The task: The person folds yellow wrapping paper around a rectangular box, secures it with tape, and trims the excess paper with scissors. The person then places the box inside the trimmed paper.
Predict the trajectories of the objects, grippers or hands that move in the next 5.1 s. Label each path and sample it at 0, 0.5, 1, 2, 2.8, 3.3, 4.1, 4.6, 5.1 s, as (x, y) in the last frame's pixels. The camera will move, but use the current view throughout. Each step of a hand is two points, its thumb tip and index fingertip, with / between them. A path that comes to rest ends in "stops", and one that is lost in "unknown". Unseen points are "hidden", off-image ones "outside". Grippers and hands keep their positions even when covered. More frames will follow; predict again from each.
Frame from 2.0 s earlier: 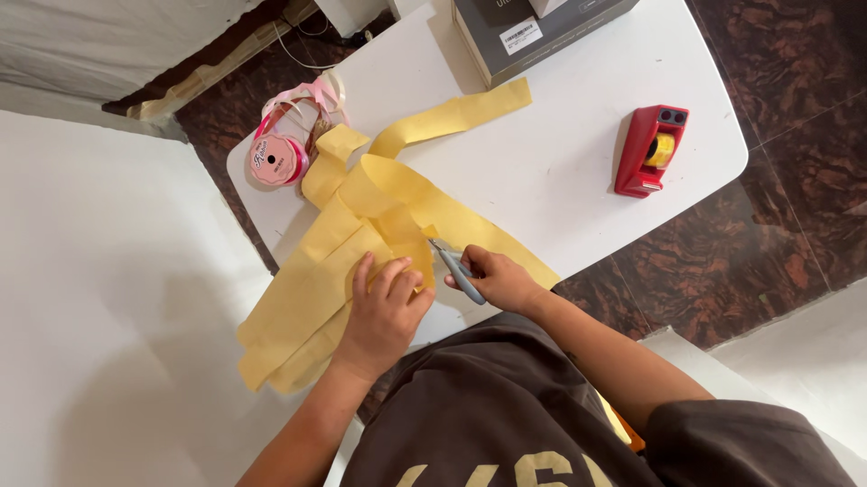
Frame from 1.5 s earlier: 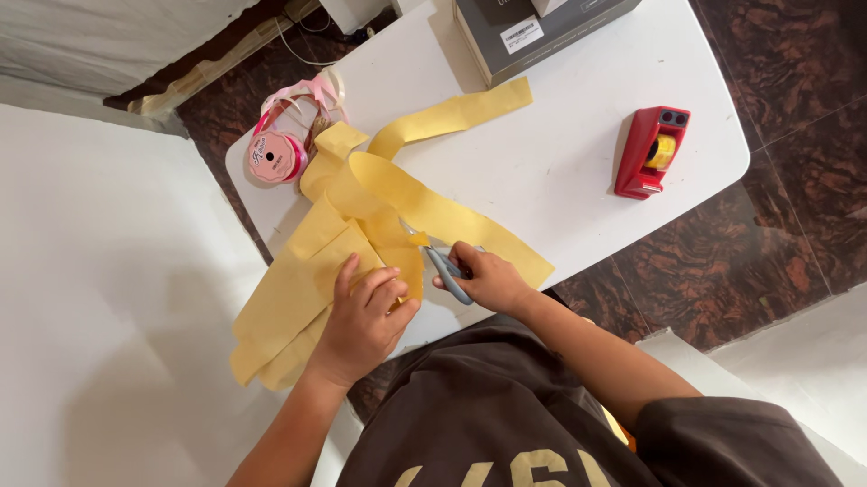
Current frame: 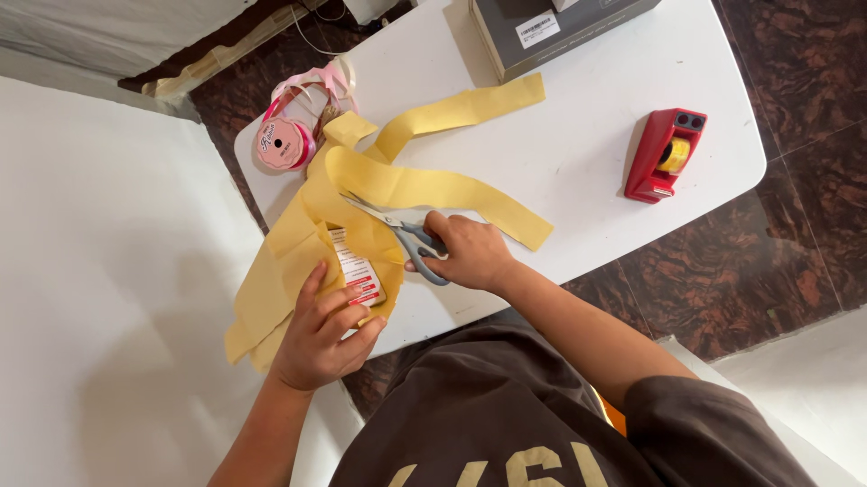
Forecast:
gray-handled scissors: (402, 231) (404, 235) (442, 251) (485, 258) (408, 219) (413, 218) (434, 224) (464, 232) (485, 180)
box wrapped in yellow paper: (303, 277) (299, 283) (307, 290) (352, 293) stops
wide yellow paper strip: (433, 188) (433, 188) (433, 188) (433, 188) (484, 205) (486, 204) (483, 201) (412, 134) (361, 97)
left hand: (376, 322)/(378, 325) (377, 320)/(377, 325) (395, 313)/(396, 313) (416, 206)/(417, 198) (472, 203)/(476, 199) (472, 201)/(478, 198) (469, 186)/(476, 185) (414, 83)/(417, 86) (330, 25)/(327, 28)
right hand: (406, 267)/(440, 242) (409, 264)/(440, 247) (455, 284)/(485, 257) (515, 276)/(523, 297) (463, 233)/(504, 269) (461, 232)/(494, 264) (468, 242)/(502, 267) (499, 258)/(534, 269) (516, 216)/(551, 222)

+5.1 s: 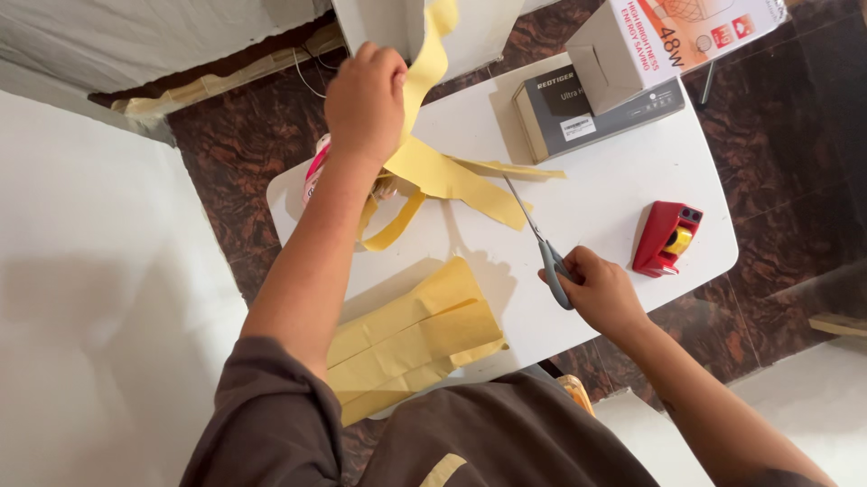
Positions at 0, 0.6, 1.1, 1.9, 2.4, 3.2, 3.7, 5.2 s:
gray-handled scissors: (542, 243) (544, 225) (488, 177) (473, 148) stops
box wrapped in yellow paper: (400, 342) (400, 342) (400, 342) (385, 329) (457, 310) (534, 260) (539, 282) (548, 274)
wide yellow paper strip: (417, 142) (415, 176) (433, 203) (407, 200) stops
left hand: (400, 71)/(397, 73) (379, 172)/(380, 168) (395, 194)/(398, 191) (350, 309)/(345, 286) (429, 311)/(418, 281) (504, 253)/(472, 212) (529, 249)/(512, 197) (507, 251)/(496, 177)
right hand: (542, 275)/(571, 285) (544, 253)/(560, 264) (495, 208)/(517, 206) (526, 229)/(529, 230) (514, 319)/(517, 304) (566, 218)/(582, 189) (565, 229)/(556, 213) (569, 312)/(558, 275)

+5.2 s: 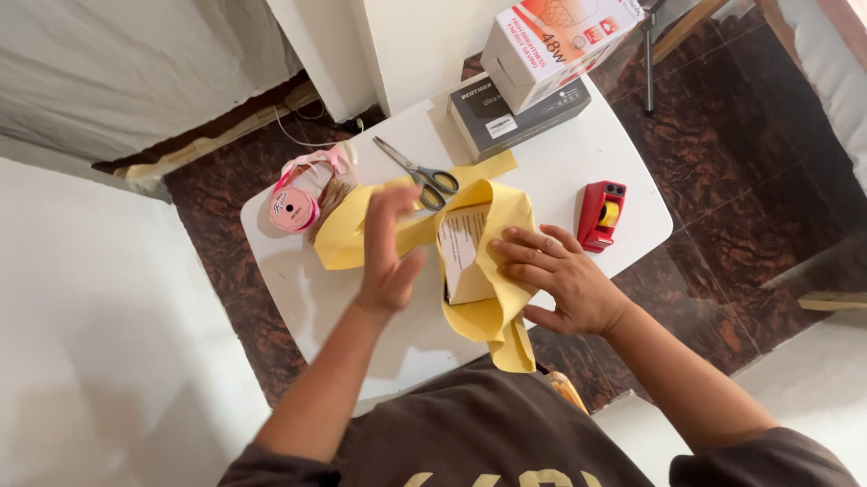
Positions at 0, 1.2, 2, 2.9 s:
box wrapped in yellow paper: (485, 268) (486, 273) (486, 254) (487, 247)
left hand: (437, 250)/(421, 189) (495, 191)/(504, 186) (482, 237)/(497, 217) (471, 272)/(474, 272)
right hand: (522, 304)/(504, 271) (513, 276)/(536, 255) (516, 262)/(530, 245) (622, 230)/(618, 239)

